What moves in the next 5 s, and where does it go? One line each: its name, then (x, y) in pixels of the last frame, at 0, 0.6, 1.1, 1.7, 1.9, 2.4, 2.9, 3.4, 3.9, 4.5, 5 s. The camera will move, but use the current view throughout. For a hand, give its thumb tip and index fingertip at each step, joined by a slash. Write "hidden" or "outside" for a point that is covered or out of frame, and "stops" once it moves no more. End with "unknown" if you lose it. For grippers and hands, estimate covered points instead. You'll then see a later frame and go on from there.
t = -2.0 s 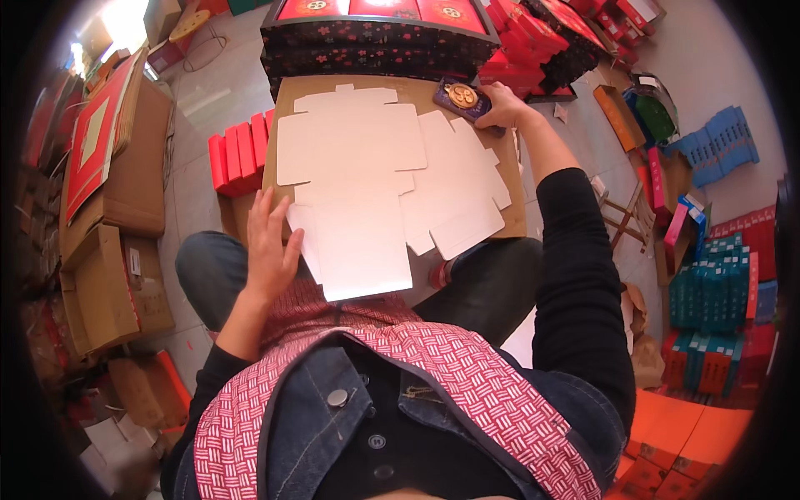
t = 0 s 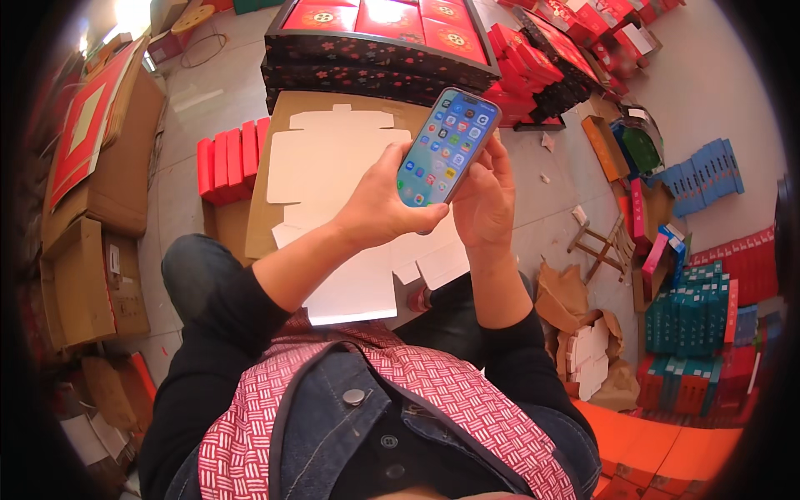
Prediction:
smartphone in purple case with gold ornament: (448, 147) (471, 121) (462, 127) (460, 130) (467, 131) stops
red folding gift box with white inside: (335, 187) (335, 187) (335, 187) (335, 187) (335, 187) (345, 194) (362, 208) (413, 122) (420, 215) (377, 278) (371, 275)
left hand: (445, 207)/(423, 156) (443, 123)/(476, 93) (448, 136)/(485, 109) (269, 187)/(267, 161) (253, 270)/(247, 249) (282, 276)/(281, 255) (276, 219)/(281, 193) (320, 46)/outside (370, 271)/(390, 257) (364, 273)/(369, 239) (360, 262)/(359, 232)
right hand: (475, 163)/(480, 126) (526, 104)/(505, 109) (483, 130)/(483, 122) (454, 168)/(460, 144) (386, 316)/(364, 261) (420, 299)/(420, 295) (502, 220)/(505, 192) (567, 82)/(560, 76) (468, 176)/(471, 175) (434, 223)/(413, 239) (395, 234)/(379, 232)

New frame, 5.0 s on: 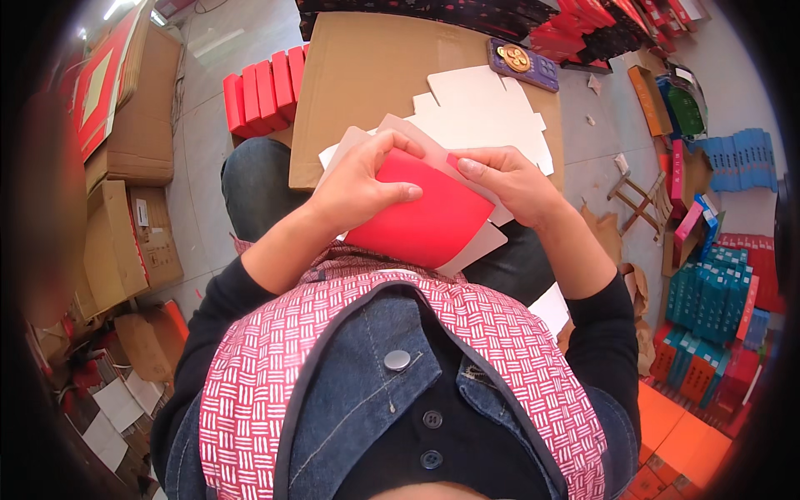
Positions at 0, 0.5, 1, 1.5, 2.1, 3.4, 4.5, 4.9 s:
red folding gift box with white inside: (422, 206) (418, 216) (412, 219) (410, 220) (404, 220) (400, 148) (391, 183) (395, 187)
left hand: (419, 193)/(417, 161) (414, 213)/(412, 181) (407, 206)/(412, 197) (398, 199)/(405, 196) (397, 195)/(403, 193) (382, 138)/(321, 90) (350, 127)/(366, 119) (352, 133)/(367, 123)
right hand: (458, 165)/(438, 162) (452, 191)/(433, 175) (449, 197)/(433, 176) (445, 196)/(435, 180) (435, 206)/(427, 180) (430, 162)/(446, 112) (473, 132)/(471, 121) (462, 126)/(455, 127)

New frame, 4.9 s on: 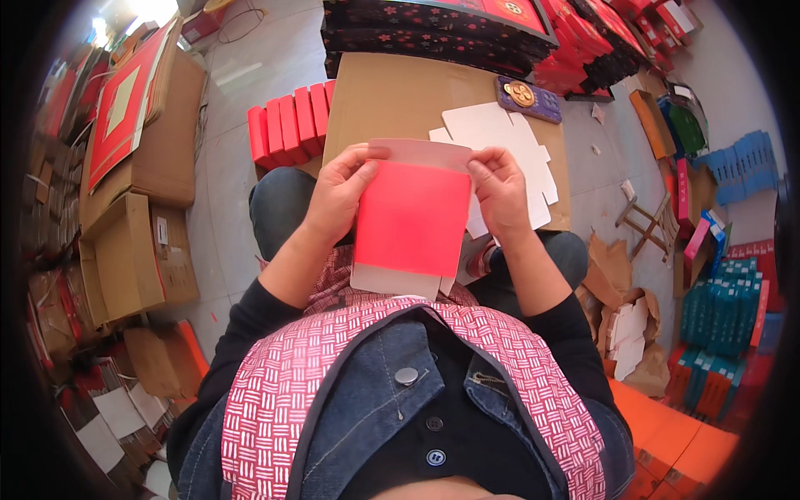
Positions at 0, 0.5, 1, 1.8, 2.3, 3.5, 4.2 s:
red folding gift box with white inside: (412, 217) (421, 225) (418, 231) (412, 226) (409, 223) (408, 222) (394, 199)
left hand: (376, 165)/(389, 156) (396, 176)/(399, 158) (398, 180)/(401, 161) (403, 178)/(404, 170) (400, 176)/(394, 173) (386, 175)/(383, 173) (384, 164)/(387, 132)
right hand: (474, 158)/(468, 160) (427, 168)/(416, 158) (422, 170)/(413, 159) (451, 171)/(445, 168) (456, 166)/(445, 169) (450, 187)/(451, 166) (458, 135)/(458, 114)

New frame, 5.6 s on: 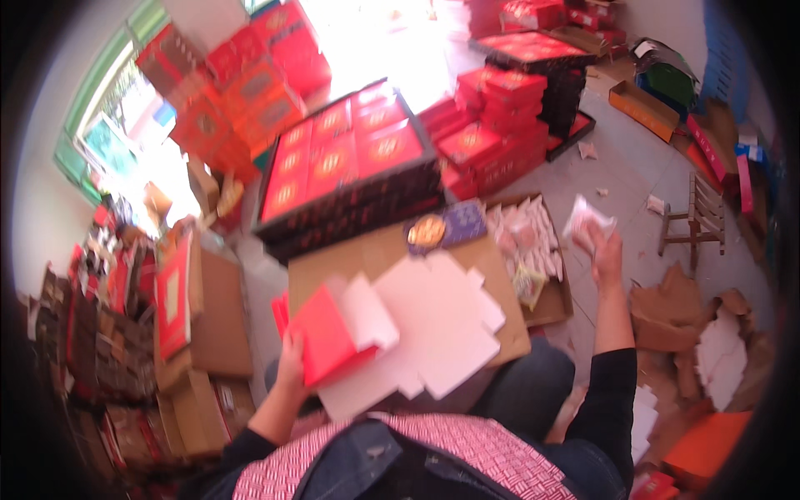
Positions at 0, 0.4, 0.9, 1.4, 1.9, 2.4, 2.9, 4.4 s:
red folding gift box with white inside: (338, 330) (353, 324) (332, 324) (339, 351) (319, 418) (289, 445) (382, 366) (355, 403)
white wrapped snack packet: (588, 225) (349, 303) (344, 330) (340, 351) (319, 429) (290, 437) hidden (335, 355)
left hand: (301, 328)/(305, 314) (309, 330)/(314, 308) (322, 346)/(310, 338) (323, 364)/(316, 340) (274, 414)/(299, 395) (253, 465)/(262, 417) (319, 323)/(344, 332) (309, 347)/(326, 330)
right hand: (589, 225)/(588, 219) (342, 275)/(362, 256) (342, 330)/(354, 285) (374, 355)/(362, 332) (367, 421)/(357, 398) (339, 461)/(340, 421) (372, 328)/(367, 333) (363, 364)/(346, 372)

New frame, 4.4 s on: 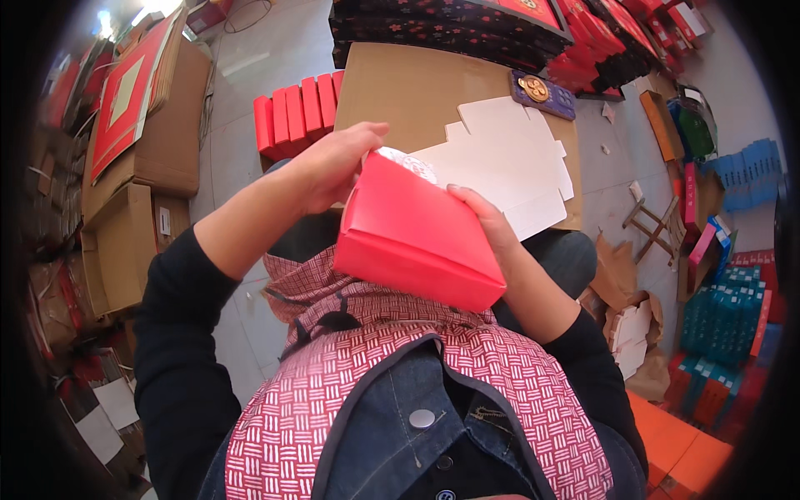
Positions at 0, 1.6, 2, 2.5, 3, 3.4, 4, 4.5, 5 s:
red folding gift box with white inside: (419, 235) (267, 129) (368, 182) (437, 138) (436, 164) (422, 256) (439, 263) stops
white wrapped snack packet: (409, 165) (500, 99) (401, 138) (429, 152) hidden hidden hidden hidden hidden
left hand: (376, 144)/(385, 130) (261, 197)/(235, 160) (360, 225)/(339, 180) (405, 184)/(383, 132) (396, 133)/(405, 104) (378, 202)/(404, 210) (401, 210)/(412, 208) (416, 233)/(394, 179) (416, 237)/(413, 221)
right hand: (455, 185)/(424, 191) (487, 128)/(490, 72) (424, 160)/(390, 105) (465, 165)/(515, 103) (489, 154)/(495, 129) (486, 212)/(462, 206) (471, 203)/(460, 204) (459, 209)/(429, 185) (453, 215)/(424, 194)

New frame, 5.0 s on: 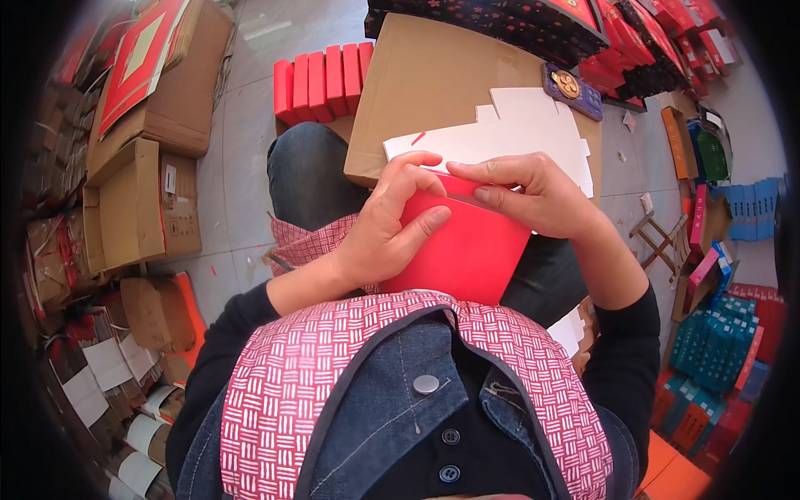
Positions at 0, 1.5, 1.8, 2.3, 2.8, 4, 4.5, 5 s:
red folding gift box with white inside: (460, 244) (441, 240) (441, 243) (437, 230) (423, 230) (549, 184) (538, 177) (251, 95)
left hand: (441, 213)/(440, 196) (392, 165)/(442, 177) (395, 167)/(440, 186) (411, 206)/(405, 157) (402, 156)/(428, 145) (535, 179)/(523, 167) (516, 169)/(505, 159) (245, 116)/(246, 115)
right hand: (481, 195)/(454, 169) (513, 206)/(489, 200) (519, 205)/(489, 197) (499, 197)/(473, 191) (464, 239)/(484, 195) (560, 245)/(566, 219) (542, 222)/(546, 202) (486, 143)/(492, 100)

